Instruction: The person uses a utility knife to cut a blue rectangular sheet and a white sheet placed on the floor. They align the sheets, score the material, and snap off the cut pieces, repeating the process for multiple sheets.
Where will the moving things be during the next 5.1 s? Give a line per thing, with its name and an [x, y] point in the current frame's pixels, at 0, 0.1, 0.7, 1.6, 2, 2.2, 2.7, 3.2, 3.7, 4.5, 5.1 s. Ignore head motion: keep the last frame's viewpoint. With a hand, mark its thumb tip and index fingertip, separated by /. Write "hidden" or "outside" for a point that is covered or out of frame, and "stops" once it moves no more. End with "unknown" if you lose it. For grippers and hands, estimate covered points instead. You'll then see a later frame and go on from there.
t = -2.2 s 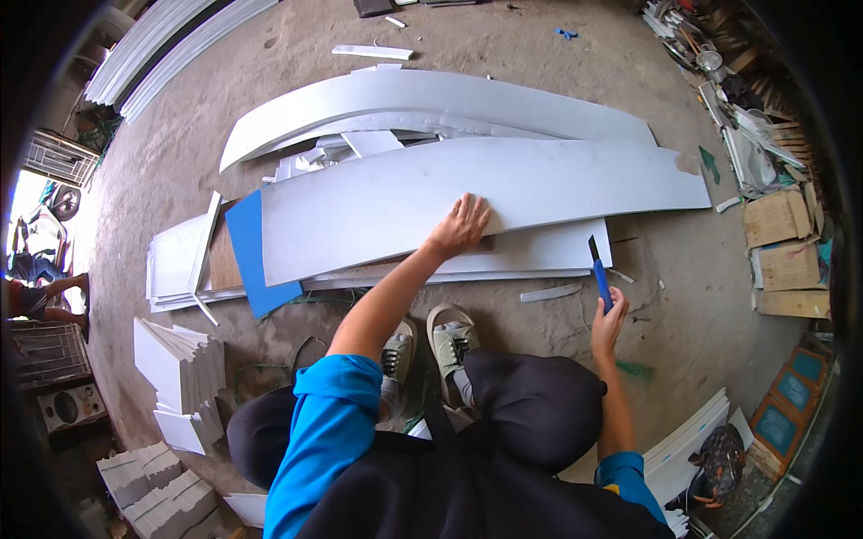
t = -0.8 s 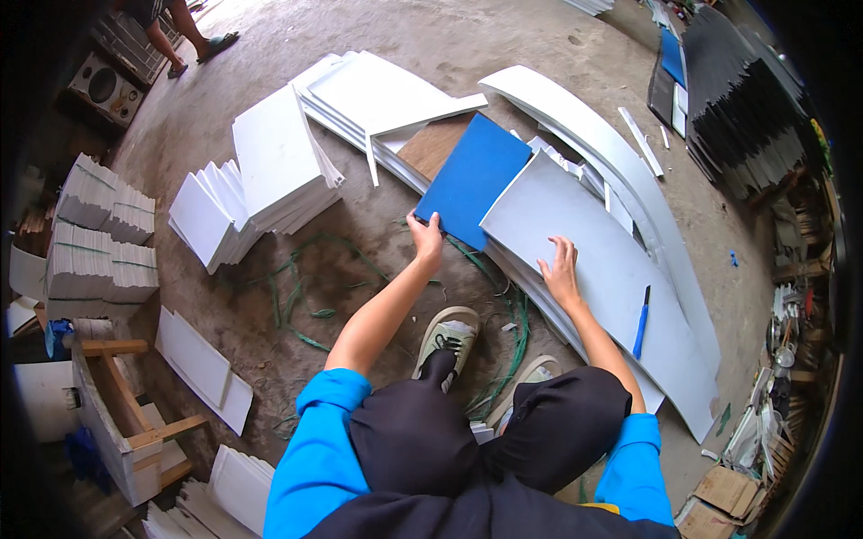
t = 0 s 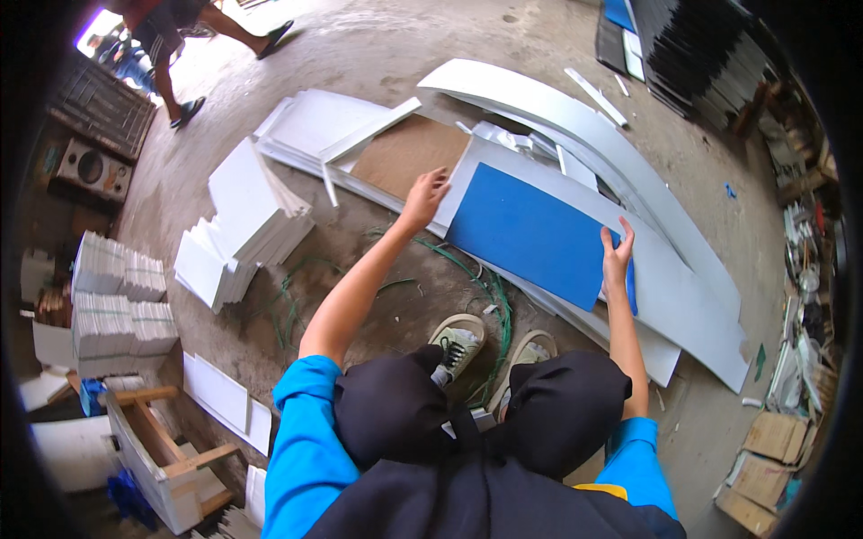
blue rectangular sheet: [529, 234] [537, 243] [563, 274] [578, 276] [574, 277] [574, 276] [574, 271] [573, 267] [574, 269] [563, 258] [562, 257]
long white foam sheet: [614, 256] [614, 253] [603, 273] [625, 292] [621, 294] [620, 295] [619, 295] [621, 285] [621, 293] stops
left hand: [448, 187]/[442, 166] [443, 190]/[436, 169] [446, 224]/[440, 200] [556, 187]/[545, 178] [573, 198]/[550, 193] [575, 187]/[554, 186] [560, 172]/[555, 165] [491, 237]/[493, 213] [503, 236]/[495, 228] [501, 247]/[511, 219] [502, 248]/[512, 217]
right hand: [604, 227]/[620, 218] [609, 238]/[624, 231] [631, 277]/[645, 271] [633, 277]/[645, 274] [630, 281]/[640, 277] [630, 285]/[643, 280] [630, 271]/[644, 269] [616, 280]/[646, 275] [613, 279]/[644, 270] [603, 274]/[634, 262] [604, 274]/[634, 261]

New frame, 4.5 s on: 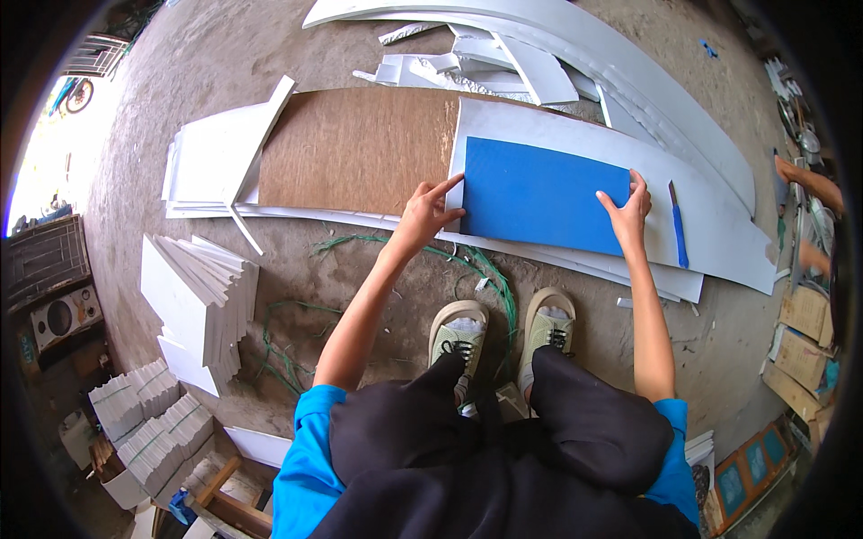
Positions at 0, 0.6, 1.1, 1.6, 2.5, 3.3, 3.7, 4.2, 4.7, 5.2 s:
blue utility knife: [678, 228] [678, 228] [678, 228] [678, 228] [678, 228] [678, 228] [678, 228] [678, 228] [655, 225] [640, 222]
blue rectangular sheet: [545, 194] [542, 192] [543, 195] [551, 196] [549, 190] [545, 193] [542, 190] [508, 194] [500, 196] [500, 196]
long white foam sheet: [620, 195] [620, 195] [620, 195] [620, 195] [620, 195] [620, 195] [632, 196] [620, 197] [640, 204] [640, 204]
left hand: [462, 213]/[462, 173] [464, 214]/[462, 169] [460, 215]/[457, 171] [487, 242]/[498, 204] [493, 234]/[501, 196] [536, 188]/[511, 153] [476, 169]/[437, 169] [485, 174]/[483, 152] [557, 192]/[567, 168] [550, 189]/[559, 164]
right hand: [599, 194]/[634, 171] [600, 194]/[633, 170] [595, 193]/[633, 167] [611, 195]/[632, 169] [604, 187]/[620, 166] [602, 187]/[617, 164] [604, 186]/[619, 164] [570, 186]/[589, 162] [624, 201]/[642, 184] [642, 215]/[632, 206]

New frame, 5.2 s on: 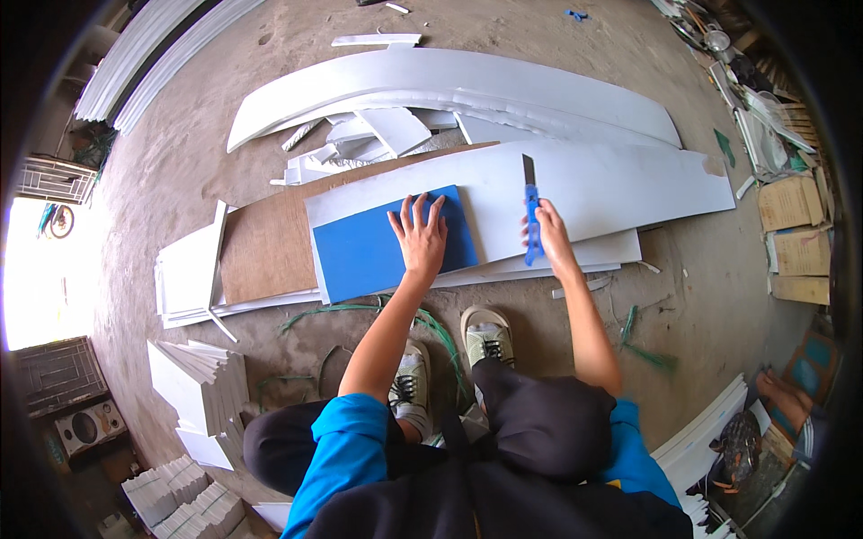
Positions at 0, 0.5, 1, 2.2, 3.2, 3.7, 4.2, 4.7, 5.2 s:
blue utility knife: [533, 216] [516, 233] [485, 209] [492, 280] [485, 217] [496, 277] [501, 231] [483, 218] [500, 287]
left hand: [443, 223]/[441, 199] [457, 221]/[449, 202] [464, 223]/[459, 193] [463, 222]/[460, 193] unknown
right hand: [537, 208]/[528, 205] [515, 235]/[510, 246] [482, 226]/[494, 214] [491, 283]/[497, 278] [467, 205]/[474, 203] [484, 263]/[489, 261] [484, 216]/[493, 217] [469, 203]/[475, 200] [490, 274]/[492, 269]

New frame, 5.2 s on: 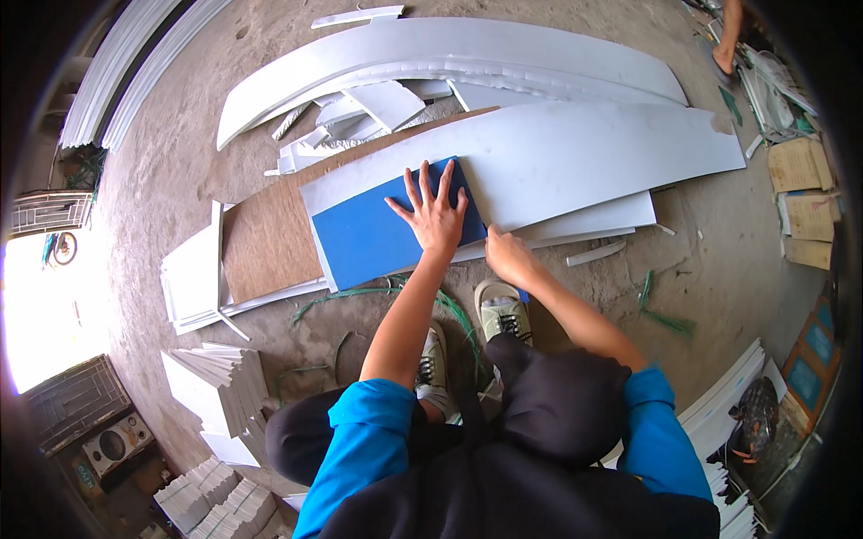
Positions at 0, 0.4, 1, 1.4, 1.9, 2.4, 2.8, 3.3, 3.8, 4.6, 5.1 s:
blue utility knife: [504, 261] [504, 272] [483, 192] [483, 198] [501, 257] [503, 261] [519, 263] [494, 218] [486, 193] [484, 191] [481, 168]
blue rectangular sheet: [396, 224] [396, 224] [396, 224] [396, 224] [396, 224] [396, 224] [396, 224] [397, 220] [388, 193] [386, 194] [386, 186]
left hand: [460, 193]/[451, 163] [460, 192]/[451, 163] [462, 194]/[452, 165] [463, 194]/[452, 165] [456, 192]/[449, 163] [458, 191]/[449, 162] [416, 226]/[406, 195] [348, 249]/[312, 245] [348, 223]/[299, 220] [348, 219]/[299, 214] [435, 132]/[427, 116]
right hand: [494, 245]/[496, 238] [494, 266]/[501, 256] [466, 176]/[477, 174] [463, 175]/[469, 170] [492, 250]/[496, 242] [491, 258]/[499, 248] [502, 246]/[513, 248] [475, 215]/[488, 207] [468, 187]/[480, 179] [467, 186]/[478, 178] [470, 150]/[479, 147]

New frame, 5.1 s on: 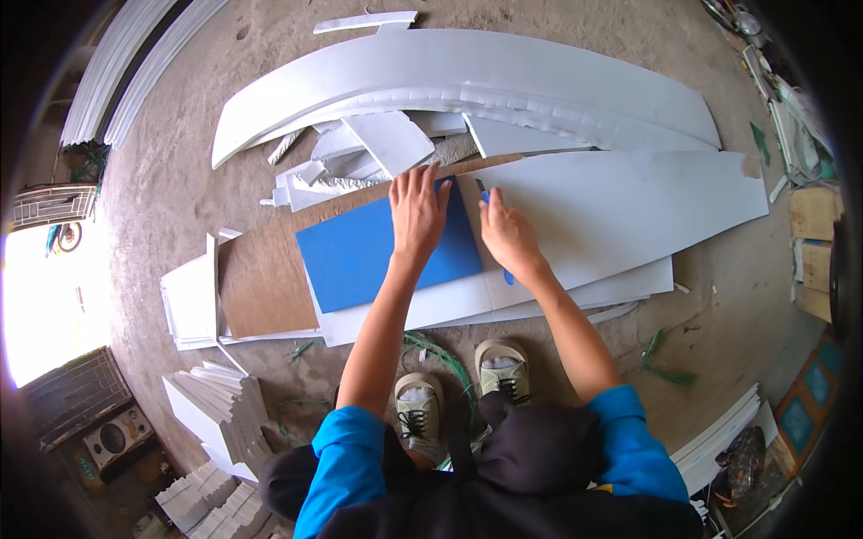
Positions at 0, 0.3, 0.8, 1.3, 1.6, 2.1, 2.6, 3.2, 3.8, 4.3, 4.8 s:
blue utility knife: [495, 226] [483, 223] [476, 221] [508, 305] [515, 296] [486, 220] [481, 225] [511, 253] [479, 216] [507, 313] [532, 258]
left hand: [446, 184]/[437, 163] [449, 179]/[441, 180] [449, 176]/[442, 180] [447, 173]/[440, 180] [450, 175]/[444, 182] [447, 172]/[442, 182] [448, 173]/[440, 182] [440, 171]/[435, 180] [443, 171]/[439, 180] [443, 170]/[437, 180] [483, 261]/[474, 220]
right hand: [483, 206]/[495, 201] [467, 200]/[479, 187] [467, 200]/[473, 188] [492, 286]/[500, 284] [502, 281]/[513, 287] [475, 202]/[487, 200] [476, 216]/[480, 206] [499, 246]/[512, 244] [466, 198]/[474, 195] [496, 306]/[503, 303] [522, 248]/[528, 248]

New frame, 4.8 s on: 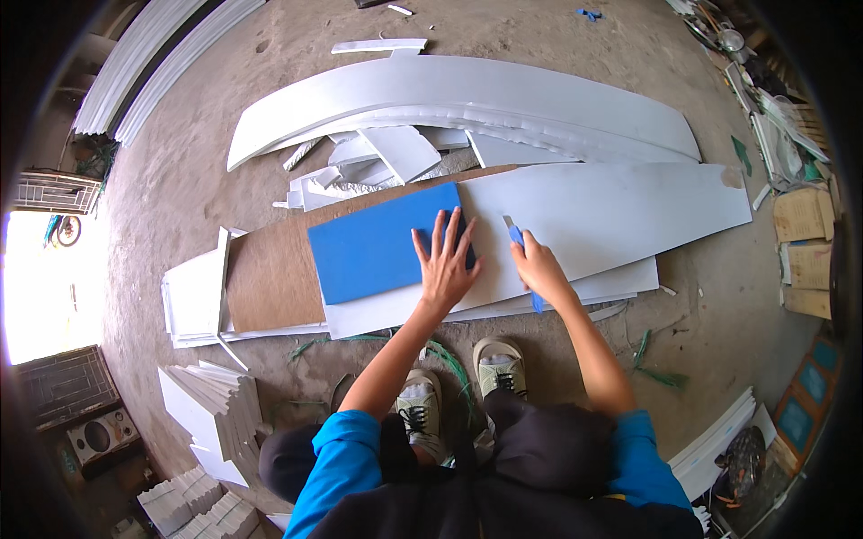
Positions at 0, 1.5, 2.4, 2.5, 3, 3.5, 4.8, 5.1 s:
blue utility knife: [523, 256] [585, 229] [523, 254] [517, 251] [514, 258] [512, 254] [521, 287] [508, 289]
long white foam sheet: [523, 228] [560, 206] [559, 224] [553, 223] [551, 227] [554, 226] [617, 203] [617, 203]
short white foam panel: hidden hidden hidden hidden hidden hidden [374, 265] [375, 294]
left hand: [478, 260]/[471, 221] [490, 193]/[478, 148] [485, 218]/[481, 188] [482, 219]/[477, 190] [482, 224]/[476, 201] [487, 231]/[483, 207] [472, 234]/[476, 210] [468, 259]/[473, 240]
right hand: [514, 246]/[520, 249] [580, 246]/[581, 241] [519, 274]/[530, 265] [512, 273]/[524, 266] [512, 288]/[522, 272] [510, 262]/[522, 257] [514, 295]/[526, 293] [504, 295]/[515, 291]

